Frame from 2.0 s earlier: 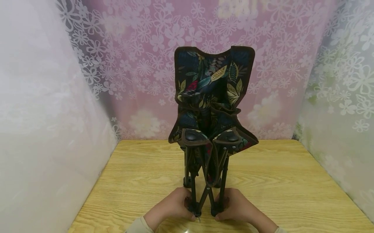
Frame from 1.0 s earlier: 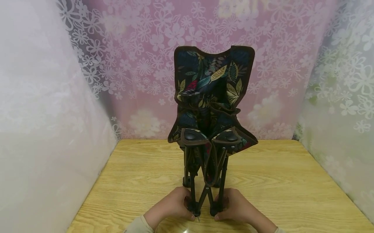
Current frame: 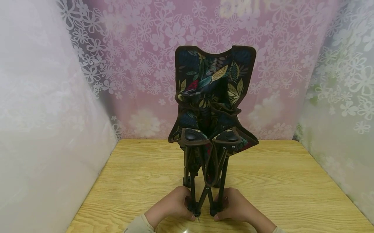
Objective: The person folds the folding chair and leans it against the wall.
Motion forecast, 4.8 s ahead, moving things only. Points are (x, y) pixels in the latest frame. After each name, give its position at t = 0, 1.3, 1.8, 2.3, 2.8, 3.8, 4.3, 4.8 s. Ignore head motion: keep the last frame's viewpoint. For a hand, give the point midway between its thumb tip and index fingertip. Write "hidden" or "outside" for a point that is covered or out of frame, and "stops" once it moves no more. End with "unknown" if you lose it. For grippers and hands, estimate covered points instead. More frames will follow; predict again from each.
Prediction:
left hand: (199, 211) (199, 208) (198, 208) (198, 207) (198, 207) (198, 206) stops

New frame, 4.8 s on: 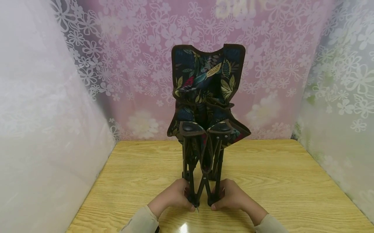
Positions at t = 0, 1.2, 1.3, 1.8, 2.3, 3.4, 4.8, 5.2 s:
left hand: (197, 202) (197, 199) (197, 198) (197, 198) (196, 198) (197, 197) (197, 194) (197, 193)
right hand: (216, 201) (215, 198) (215, 197) (215, 197) (215, 196) (215, 196) (215, 193) (215, 193)

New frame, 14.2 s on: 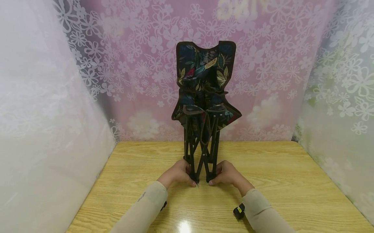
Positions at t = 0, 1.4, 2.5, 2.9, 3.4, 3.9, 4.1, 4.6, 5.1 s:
left hand: (198, 179) (198, 177) (198, 175) (198, 175) (198, 174) (198, 172) stops

